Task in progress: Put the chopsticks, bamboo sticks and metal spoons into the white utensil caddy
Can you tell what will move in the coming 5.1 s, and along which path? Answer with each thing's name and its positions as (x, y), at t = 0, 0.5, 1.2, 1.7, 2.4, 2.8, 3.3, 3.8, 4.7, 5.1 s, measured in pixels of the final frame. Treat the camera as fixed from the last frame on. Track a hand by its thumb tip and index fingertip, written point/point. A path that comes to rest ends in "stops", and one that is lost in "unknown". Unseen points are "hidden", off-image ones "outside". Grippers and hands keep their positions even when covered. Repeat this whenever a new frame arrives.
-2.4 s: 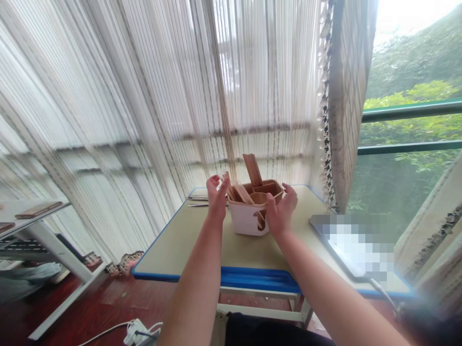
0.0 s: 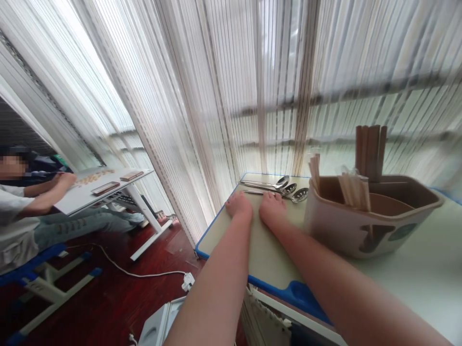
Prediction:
slotted metal ladle: (278, 197) (272, 205) (277, 204) (276, 207) (277, 208) (276, 208) (276, 210) (273, 210) (274, 257) hidden
slotted metal ladle: (269, 189) (269, 189) (269, 189) (269, 189) (269, 189) (269, 189) (258, 200) (259, 202) (254, 201) (254, 201)
left hand: (242, 197)/(244, 192) (255, 201)/(254, 199) (249, 200)/(251, 203) (252, 202)/(251, 204) (250, 202)/(249, 201) (244, 198)/(241, 190) (253, 199)/(251, 199) (252, 198)/(249, 194) (242, 243)/(242, 241) (266, 308)/(265, 300)
right hand: (267, 200)/(264, 192) (271, 203)/(264, 196) (273, 195)/(271, 189) (261, 193)/(268, 187) (264, 195)/(275, 195) (265, 195)/(271, 196) (270, 198)/(271, 200) (269, 198)/(271, 200) (278, 262)/(273, 250) (315, 295)/(292, 277)

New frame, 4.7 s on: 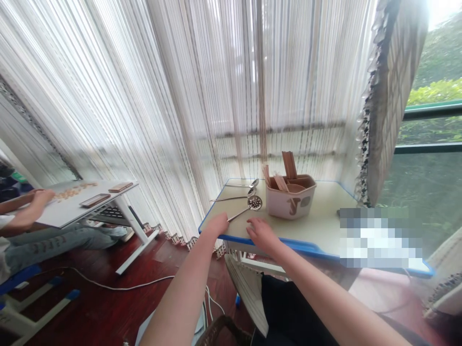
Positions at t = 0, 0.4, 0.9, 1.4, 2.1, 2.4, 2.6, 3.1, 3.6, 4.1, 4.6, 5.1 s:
slotted metal ladle: (243, 211) (258, 214) (307, 206) (336, 168) (322, 168) (318, 174) (316, 175) (313, 179) stops
left hand: (229, 222)/(228, 222) (241, 236)/(241, 238) (303, 239)/(296, 227) (316, 196)/(315, 188) (317, 180)/(318, 177) (313, 181)/(314, 184) (314, 181)/(314, 182) (314, 183)/(314, 185) (317, 185)/(316, 189) (316, 185)/(314, 187) (314, 183)/(312, 184) (316, 183)/(310, 188)
right hand: (249, 226)/(247, 222) (260, 226)/(254, 227) (329, 206)/(318, 204) (364, 165)/(354, 163) (336, 160)/(330, 158) (329, 164)/(326, 164) (329, 166)/(326, 167) (322, 170)/(319, 171) (325, 172)/(319, 175) (324, 172)/(319, 172) (328, 172)/(319, 173) (326, 176)/(319, 175)

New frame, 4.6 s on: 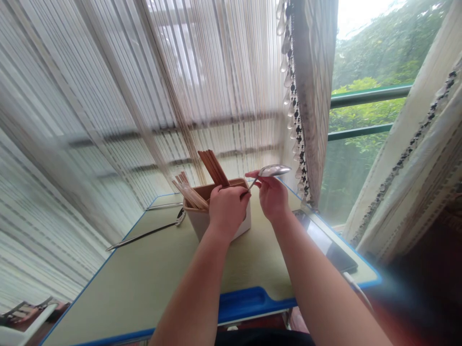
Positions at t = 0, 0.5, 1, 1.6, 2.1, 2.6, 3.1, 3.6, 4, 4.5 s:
slotted metal ladle: (150, 233) (150, 233) (150, 233) (150, 233) (150, 233) (159, 231) (158, 226) (153, 211) (142, 203) (163, 217)
left hand: (250, 193)/(249, 194) (251, 194)/(248, 200) (250, 197)/(243, 198) (150, 240)/(155, 227) (113, 247)/(119, 235) (134, 246)/(139, 241) (135, 243)/(137, 239) (133, 238)/(135, 236) (120, 237)/(127, 231) (136, 255)/(145, 246)
right hand: (263, 176)/(253, 178) (263, 180)/(254, 180) (274, 178)/(268, 175) (318, 239)/(314, 231) (144, 261)/(144, 247) (155, 243)/(161, 227) (157, 240)/(162, 223) (161, 222)/(163, 226) (161, 225)/(160, 232) (218, 265)/(214, 265)

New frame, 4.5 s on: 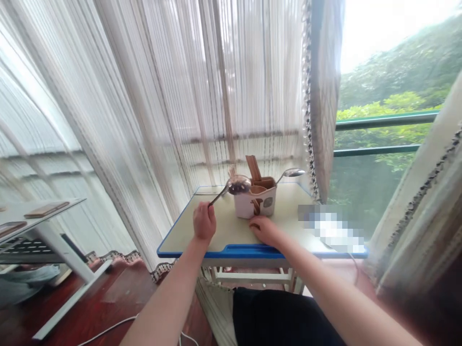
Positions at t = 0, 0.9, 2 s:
slotted metal ladle: (222, 191) (274, 148) (278, 162)
left hand: (212, 207)/(213, 205) (277, 160)/(275, 160) (279, 172)/(280, 172)
right hand: (253, 226)/(249, 226) (278, 212)/(273, 210) (279, 205)/(276, 209)

